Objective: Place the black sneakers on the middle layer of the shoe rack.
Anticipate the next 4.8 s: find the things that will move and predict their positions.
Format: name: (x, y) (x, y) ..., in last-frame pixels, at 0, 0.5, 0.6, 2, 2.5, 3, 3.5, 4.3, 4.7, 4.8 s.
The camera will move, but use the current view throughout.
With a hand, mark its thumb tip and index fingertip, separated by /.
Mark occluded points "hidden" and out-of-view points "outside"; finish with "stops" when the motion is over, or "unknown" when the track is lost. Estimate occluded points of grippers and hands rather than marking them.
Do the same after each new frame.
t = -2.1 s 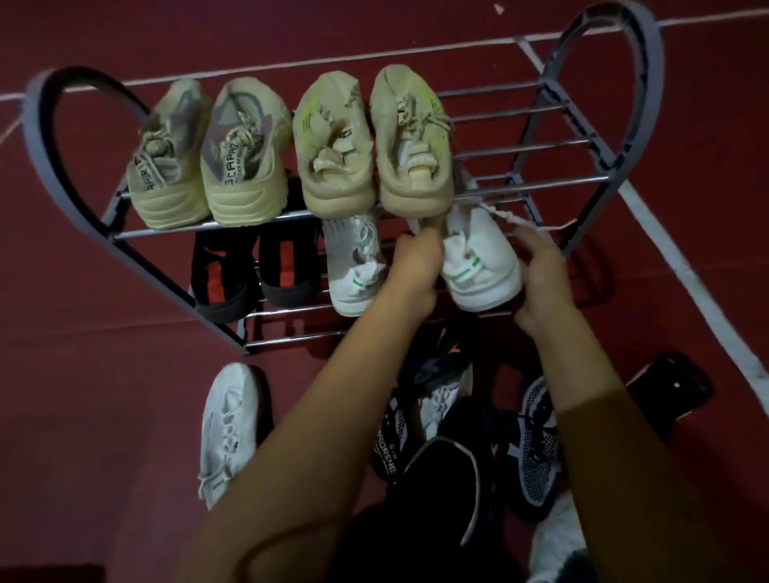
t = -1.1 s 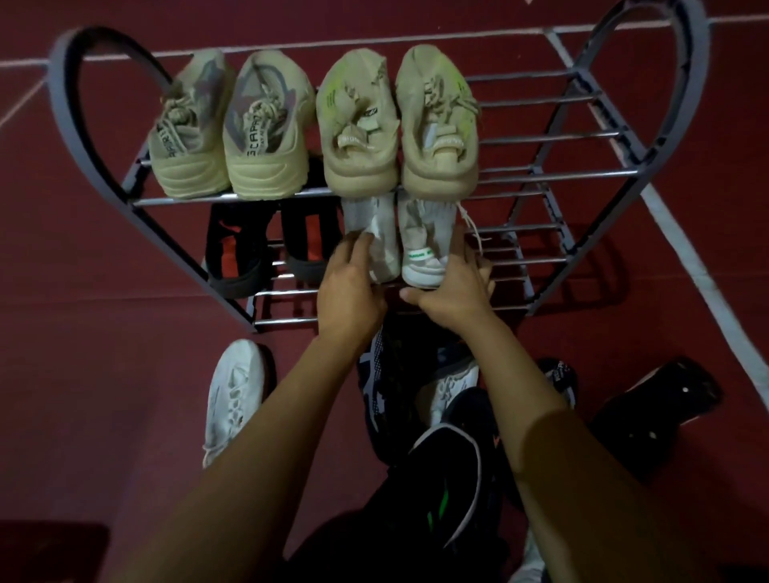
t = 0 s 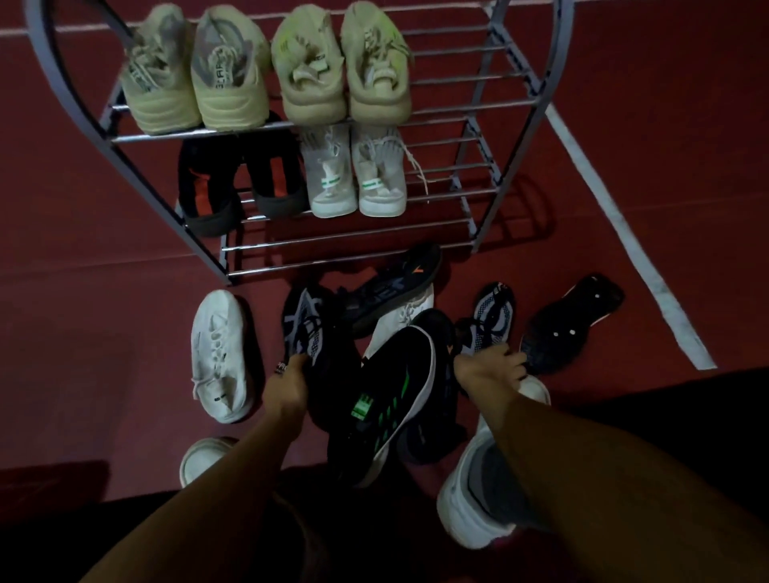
black sneaker with gray pattern: (314, 343) (311, 340) (312, 336) (315, 343) (312, 345) (342, 282) (398, 262) (466, 159) (455, 142) (450, 138)
black sneaker with gray pattern: (485, 331) (469, 320) (462, 305) (374, 319) (367, 333) (481, 237) (495, 142) (507, 131) (492, 127) (490, 124)
left hand: (308, 354)/(311, 371) (316, 358)/(321, 378) (317, 355)/(325, 373) (306, 376)/(323, 377) (303, 374)/(323, 366) (322, 317)/(348, 306) (343, 292)/(369, 300) (454, 182)/(452, 191) (465, 175)/(465, 178) (451, 171)/(455, 170)
right hand: (455, 356)/(499, 356) (466, 345)/(484, 348) (458, 322)/(475, 319) (345, 344)/(371, 356) (343, 369)/(364, 370) (460, 215)/(475, 227) (503, 184)/(501, 189) (486, 192)/(489, 189) (507, 162)/(508, 175) (498, 160)/(498, 173)

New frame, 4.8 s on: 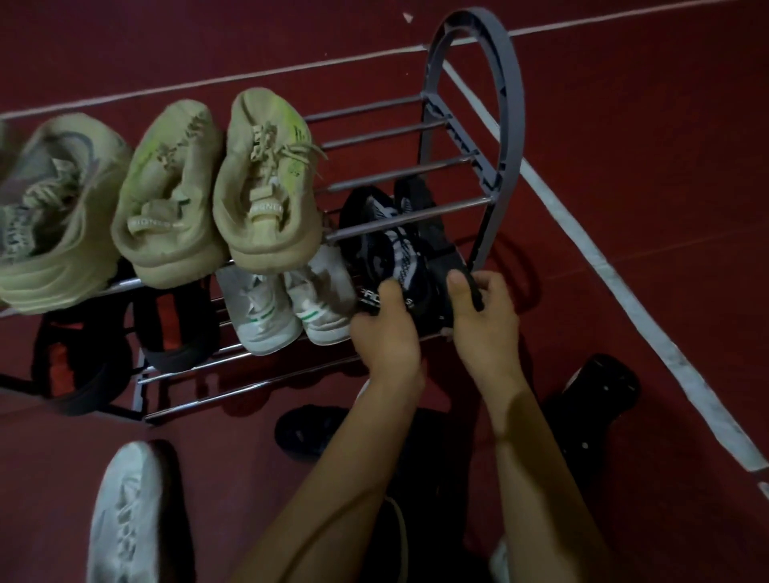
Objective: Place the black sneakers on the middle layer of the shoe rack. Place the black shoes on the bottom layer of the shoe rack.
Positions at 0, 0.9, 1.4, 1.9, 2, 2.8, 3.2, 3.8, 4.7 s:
black shoe with orange logo: (324, 430) (324, 430) (324, 430) (324, 430) (324, 430) (353, 430) (299, 480) (264, 456) (279, 478)
black shoe with orange logo: outside outside outside outside outside outside (421, 576) (485, 499) (306, 487)
left hand: (398, 287)/(403, 286) (414, 286)/(421, 295) (427, 317)/(416, 321) (424, 317)/(417, 339) (404, 368)/(380, 380) (347, 500)/(312, 404) (322, 498)/(314, 500) (269, 481)/(285, 466) (289, 511)/(301, 512)
right hand: (457, 272)/(460, 280) (460, 270)/(465, 293) (452, 286)/(462, 297) (454, 308)/(457, 315) (447, 366)/(453, 372) (374, 390)/(384, 416) (407, 536)/(414, 543) (502, 448)/(511, 443) (335, 463)/(326, 431)

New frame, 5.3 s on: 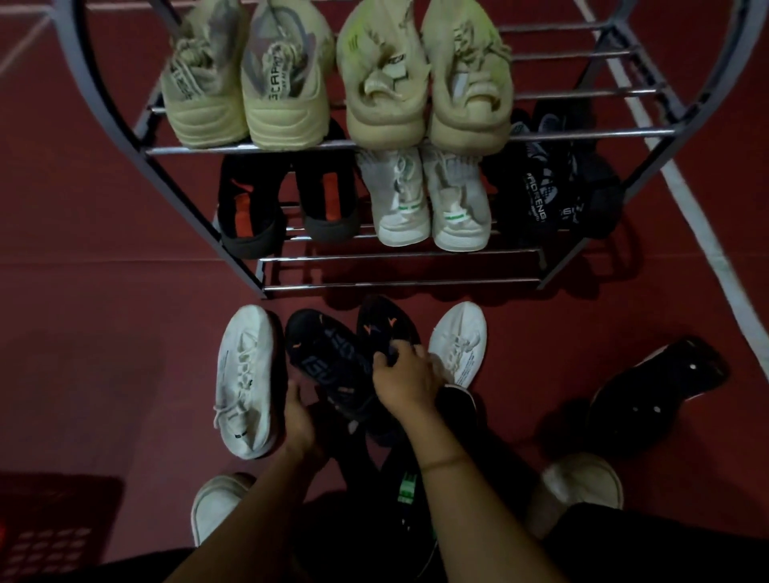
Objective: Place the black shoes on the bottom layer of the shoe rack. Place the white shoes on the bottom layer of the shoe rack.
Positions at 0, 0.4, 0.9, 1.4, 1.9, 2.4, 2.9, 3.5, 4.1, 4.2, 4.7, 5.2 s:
black shoe with orange logo: (384, 337) (386, 359) (405, 303) (384, 283) (325, 277) (331, 272) stops
black shoe with orange logo: (336, 370) (338, 365) (322, 266) (316, 275) (277, 272) (276, 278) (276, 275) (288, 272) stops
plain white lace-up shoe: (246, 381) (246, 381) (246, 381) (246, 381) (246, 381) (246, 381) (246, 381) (246, 381) (274, 393) (287, 393) (362, 385) (405, 297)
plain white lace-up shoe: (457, 349) (457, 349) (457, 349) (457, 349) (457, 349) (457, 349) (457, 349) (457, 349) (457, 349) (457, 349) (430, 368) (482, 322)
left hand: (304, 376)/(350, 387) (342, 372)/(357, 378) (312, 246)/(328, 252) (340, 304)/(296, 269) (296, 277)/(283, 279) (293, 289)/(283, 286) (292, 292)/(280, 287) (302, 362)/(288, 363) (320, 409)/(280, 433) (337, 417)/(283, 435) (380, 419)/(347, 424) (425, 309)/(392, 306)
right hand: (380, 352)/(389, 350) (379, 372)/(396, 388) (429, 298)/(417, 307) (354, 308)/(395, 272) (315, 302)/(326, 282) (337, 286)/(339, 277) (340, 281)/(348, 276) (361, 349)/(363, 334) (463, 388)/(472, 406) (438, 399)/(454, 409) (426, 396)/(431, 409) (496, 361)/(496, 370)

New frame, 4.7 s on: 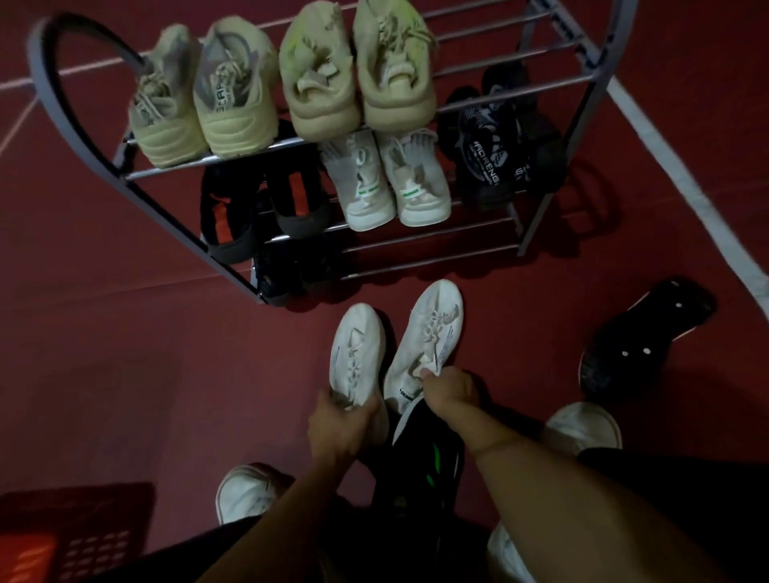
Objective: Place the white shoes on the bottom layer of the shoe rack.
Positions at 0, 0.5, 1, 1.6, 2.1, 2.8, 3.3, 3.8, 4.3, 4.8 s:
plain white lace-up shoe: (358, 367) (386, 278) (369, 266) (369, 266) (364, 253) (370, 259) (367, 259) (376, 254) (364, 247) (364, 247)
plain white lace-up shoe: (425, 345) (467, 293) (469, 314) (417, 251) (416, 256) (415, 253) (412, 252) (421, 253) (409, 244) (409, 244)
black shoe with green stripes: (421, 469) (421, 469) (421, 469) (421, 469) (421, 469) (421, 469) (421, 469) (421, 469) (421, 469) (398, 436)
left hand: (376, 393)/(348, 404) (402, 284)/(376, 289) (393, 320)/(362, 309) (413, 343)/(392, 333) (395, 278)/(395, 286) (406, 294)/(412, 299) (384, 285)/(390, 287) (384, 273)/(377, 284) (459, 351)/(452, 375) (381, 363)/(376, 362)
right hand: (421, 369)/(429, 383) (481, 326)/(484, 335) (431, 363)/(499, 342) (406, 275)/(436, 254) (400, 283)/(436, 268) (410, 275)/(427, 268) (398, 277)/(436, 257) (413, 270)/(434, 254) (443, 302)/(455, 295) (570, 352)/(612, 321)

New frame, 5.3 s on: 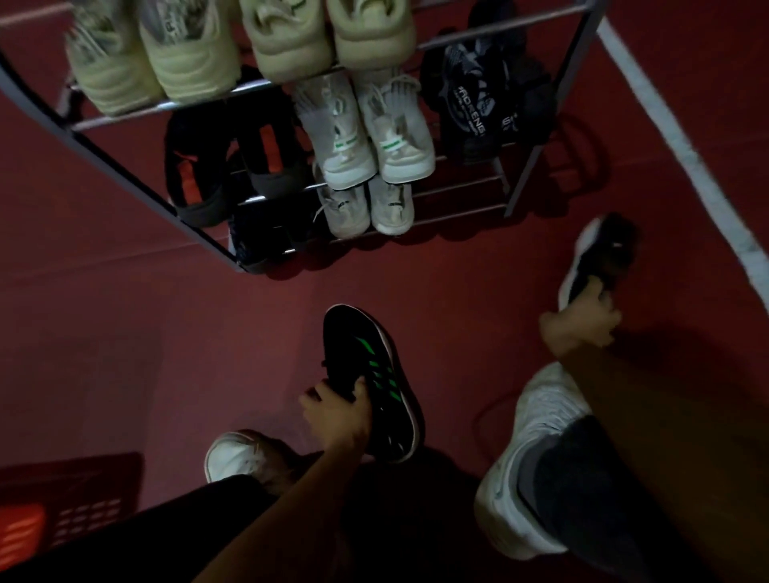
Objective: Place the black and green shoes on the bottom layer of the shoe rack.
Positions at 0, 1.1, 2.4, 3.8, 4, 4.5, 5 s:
black shoe with green stripes: (371, 382) (369, 390) (464, 321) (491, 187) (497, 194) (489, 192) (491, 190)
black shoe with green stripes: (596, 270) (288, 318) (409, 303) (444, 198) (449, 201) (444, 201) (442, 200)
left hand: (362, 380)/(329, 394) (256, 358)/(268, 342) (404, 373)/(416, 392) (451, 202)/(453, 211) (462, 208)/(471, 224) (449, 214)/(461, 221) (452, 202)/(460, 218)
right hand: (552, 320)/(593, 283) (409, 344)/(414, 352) (494, 329)/(491, 336) (477, 196)/(491, 194) (482, 209)/(500, 213) (482, 210)/(494, 203) (491, 215)/(495, 217)

